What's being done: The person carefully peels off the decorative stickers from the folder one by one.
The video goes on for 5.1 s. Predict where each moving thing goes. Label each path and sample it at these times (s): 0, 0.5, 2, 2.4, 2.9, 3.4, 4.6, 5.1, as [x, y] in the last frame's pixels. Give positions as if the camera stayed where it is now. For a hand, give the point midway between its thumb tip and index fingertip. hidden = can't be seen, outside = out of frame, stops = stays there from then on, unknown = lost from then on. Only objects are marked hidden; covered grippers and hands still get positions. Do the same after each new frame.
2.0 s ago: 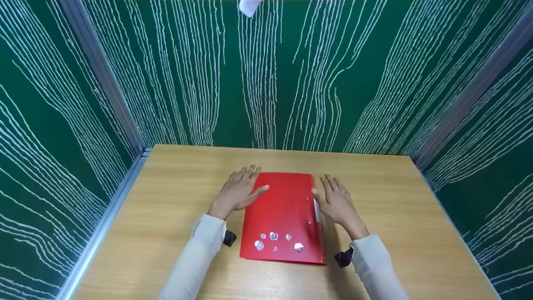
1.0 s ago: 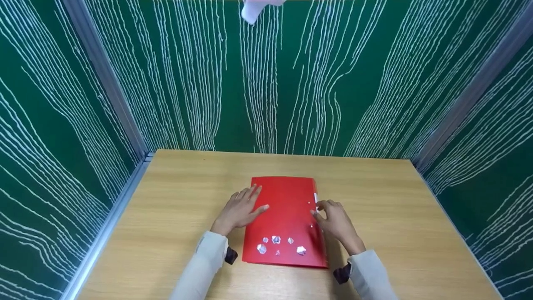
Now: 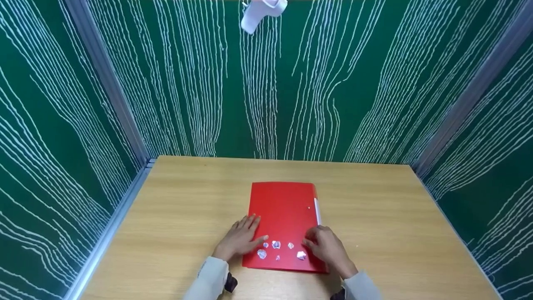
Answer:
white and pink sticker: [301, 255] [301, 255] [300, 253] [301, 255] [301, 254] [301, 254] [318, 234] [325, 222]
left hand: [274, 226] [276, 237] stops
right hand: [314, 239] [313, 243] [312, 249] [313, 250] [314, 251] [313, 250] [334, 231] [342, 221]

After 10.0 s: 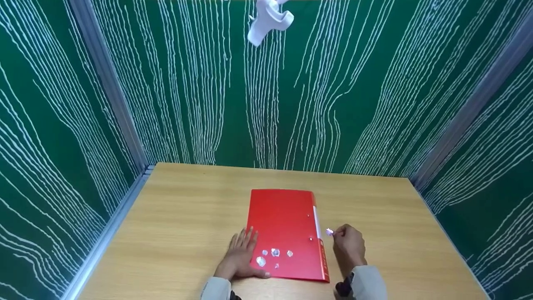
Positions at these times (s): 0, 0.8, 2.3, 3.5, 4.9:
right hand: [348, 233] [333, 229] [303, 244] [301, 249] [302, 251]

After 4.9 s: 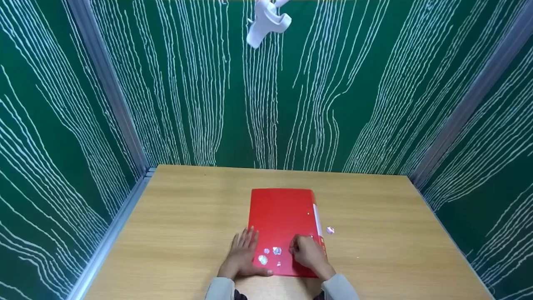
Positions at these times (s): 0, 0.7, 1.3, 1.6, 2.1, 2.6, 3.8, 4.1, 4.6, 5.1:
small pale sticker: [291, 252] hidden hidden hidden hidden hidden [323, 237] [325, 239] hidden hidden
right hand: [303, 249] [303, 250] [305, 247] [305, 244] [311, 239] [321, 233] [338, 234] stops

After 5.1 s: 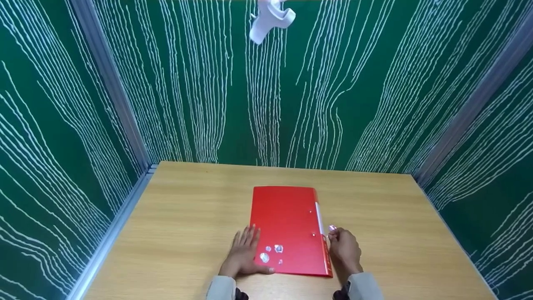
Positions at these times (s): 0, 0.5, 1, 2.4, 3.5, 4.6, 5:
right hand: [341, 235] [342, 235] [342, 234] [316, 234] [295, 242] [293, 247] [293, 247]

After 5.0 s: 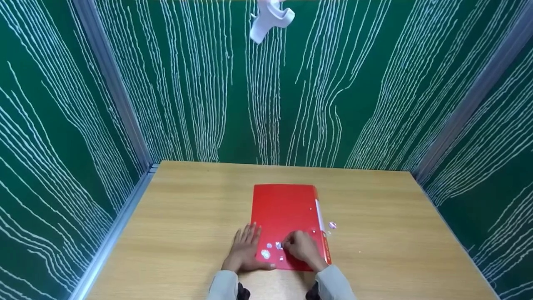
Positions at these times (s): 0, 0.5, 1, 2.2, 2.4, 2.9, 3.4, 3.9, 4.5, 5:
white sticker with dark picture: [279, 245] [279, 245] [279, 245] [284, 240] [285, 239] [288, 237] [296, 235] [306, 234] [320, 232] [334, 232]
right hand: [294, 243] [293, 244] [293, 244] [298, 238] [299, 237] [301, 234] [309, 234] [319, 231] [333, 231] [344, 232]

